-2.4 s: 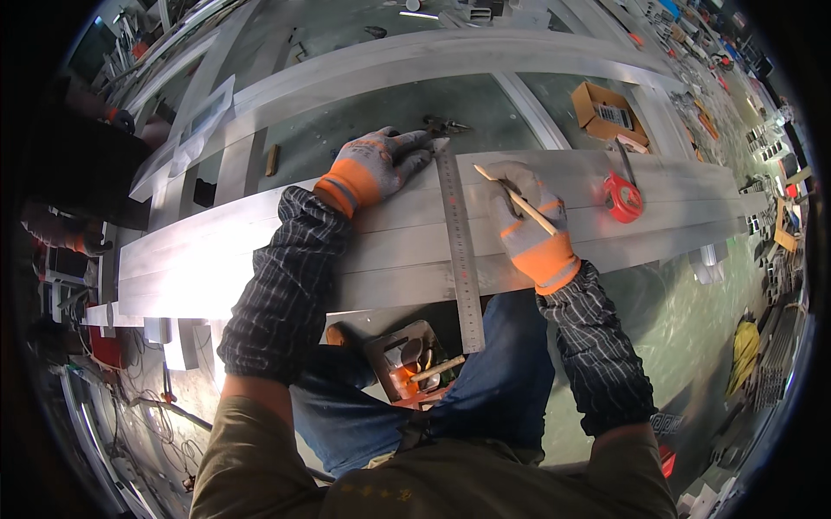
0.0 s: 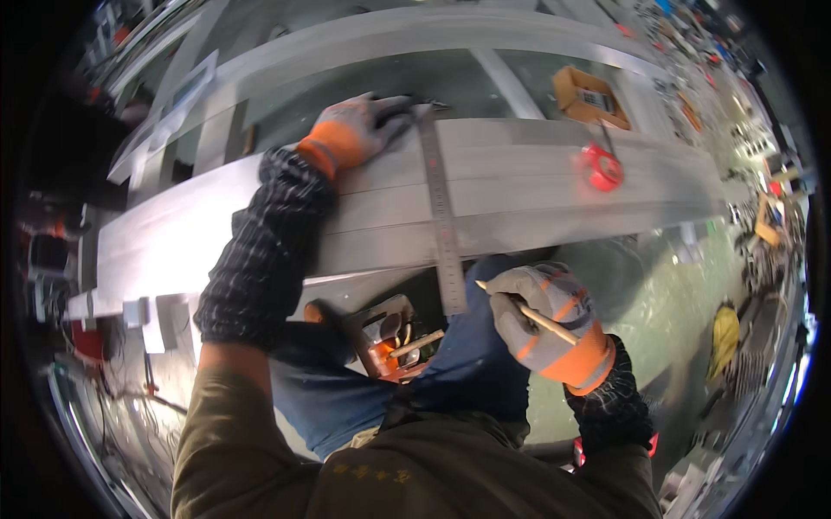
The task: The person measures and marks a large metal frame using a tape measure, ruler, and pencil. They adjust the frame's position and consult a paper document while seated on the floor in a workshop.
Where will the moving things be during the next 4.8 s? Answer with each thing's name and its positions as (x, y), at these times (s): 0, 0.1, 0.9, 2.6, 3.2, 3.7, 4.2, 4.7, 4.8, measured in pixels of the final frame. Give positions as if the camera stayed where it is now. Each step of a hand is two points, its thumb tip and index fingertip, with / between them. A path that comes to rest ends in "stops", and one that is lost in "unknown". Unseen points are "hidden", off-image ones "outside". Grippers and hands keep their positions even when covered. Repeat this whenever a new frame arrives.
steel try square ruler: (439, 201) (429, 197) (344, 382) (353, 365) (351, 375) (350, 376) (352, 367) (337, 372) (341, 375)
wooden pencil: (530, 313) (536, 323) (530, 262) (529, 251) (510, 247) (510, 249) (519, 244) (511, 248) (511, 247)
left hand: (398, 122)/(394, 101) (400, 123)/(397, 102) (272, 378)/(261, 362) (293, 375)/(273, 364) (285, 382)/(273, 372) (284, 381)/(272, 371) (291, 378)/(275, 367) (262, 381)/(253, 366) (262, 380)/(253, 364)
right hand: (492, 305)/(492, 293) (506, 312)/(507, 301) (510, 268)/(519, 232) (501, 254)/(512, 220) (484, 255)/(495, 222) (485, 255)/(495, 224) (497, 246)/(505, 214) (487, 255)/(496, 222) (487, 257)/(494, 226)

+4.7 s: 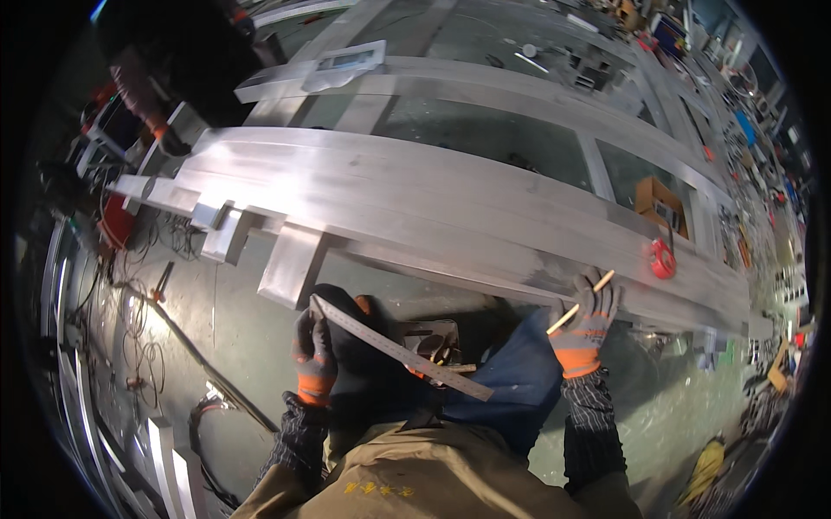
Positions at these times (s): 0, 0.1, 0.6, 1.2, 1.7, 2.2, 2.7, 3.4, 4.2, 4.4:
steel try square ruler: (392, 349) (394, 354) (405, 292) (470, 210) (474, 218) (471, 220) (465, 229) stops
wooden pencil: (580, 302) (580, 302) (578, 303) (582, 304) (588, 305) (586, 306) (580, 306) (610, 282) (608, 268) (605, 273)
left hand: (319, 325)/(316, 309) (320, 324)/(317, 308) (312, 267)/(305, 244) (404, 176)/(390, 160) (414, 183)/(401, 164) (410, 183)/(397, 164) (397, 179)/(392, 164) (398, 179)/(391, 164) (402, 175)/(393, 160) (397, 178)/(387, 166)
right hand: (559, 303)/(579, 278) (559, 304)/(576, 280) (559, 306)/(577, 280) (566, 301)/(583, 277) (573, 301)/(587, 277) (569, 298)/(585, 279) (562, 304)/(577, 283) (594, 279)/(610, 256) (596, 268)/(607, 247) (591, 268)/(601, 250)

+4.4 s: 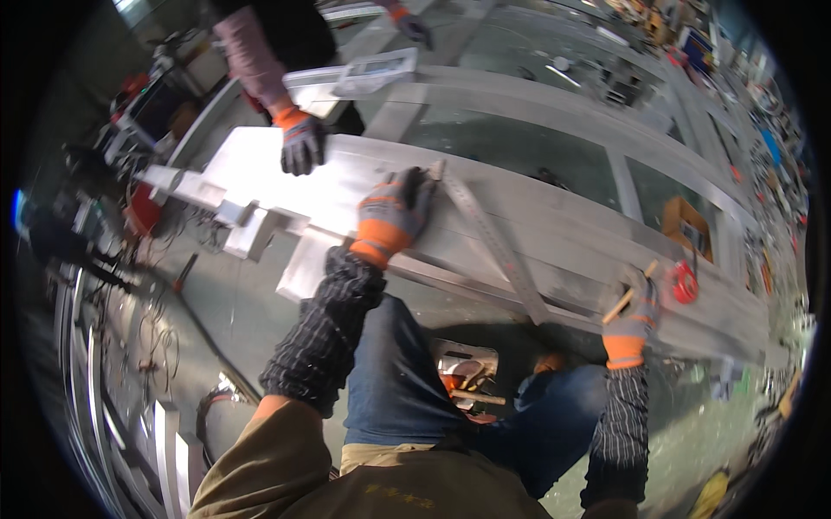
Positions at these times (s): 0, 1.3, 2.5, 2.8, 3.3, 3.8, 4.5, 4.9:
steel try square ruler: (491, 240) (480, 239) (488, 223) (492, 221) (496, 217) (495, 221) stops
wooden pencil: (630, 293) (685, 288) (691, 301) (694, 298) (692, 292) stops
right hand: (616, 287)/(628, 270) (665, 283)/(689, 265) (678, 290)/(691, 274) (679, 289)/(694, 271) (681, 291)/(693, 270) (675, 284)/(684, 272) stops

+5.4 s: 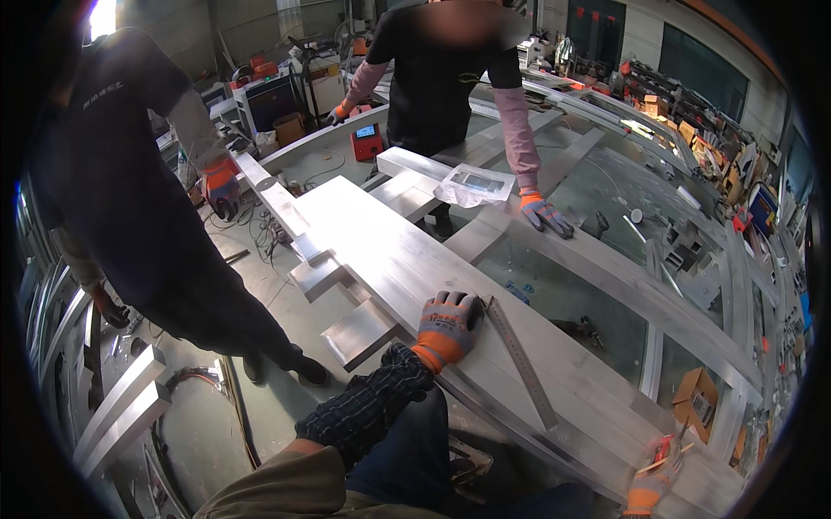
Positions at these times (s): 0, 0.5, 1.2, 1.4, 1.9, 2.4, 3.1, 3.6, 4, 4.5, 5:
wooden pencil: (665, 458) (665, 458) (665, 462) (664, 460) (666, 469) (661, 477) hidden hidden (665, 467) hidden hidden
red tape measure: (662, 450) (663, 449) (665, 452) (664, 450) (665, 456) (665, 465) (674, 467) (669, 467) (662, 459) (672, 461) (681, 463)
left hand: (478, 316)/(475, 300) (477, 317)/(475, 304) (479, 315)/(477, 303) (479, 316)/(475, 300) (473, 212)/(461, 189) (477, 201)/(471, 188) (474, 208)/(472, 189) (456, 186)/(444, 175) (433, 239)/(429, 236) (372, 200)/(364, 180) (311, 253)/(302, 241)
right hand: (655, 453)/(673, 440) (653, 453)/(663, 442) (656, 455)/(674, 440) (652, 462)/(674, 439) (656, 459)/(673, 448) (659, 466)/(677, 454) (663, 470)/(678, 457) (661, 466)/(676, 452) (651, 462)/(672, 447) (666, 461)/(677, 450) (683, 469)/(686, 455)

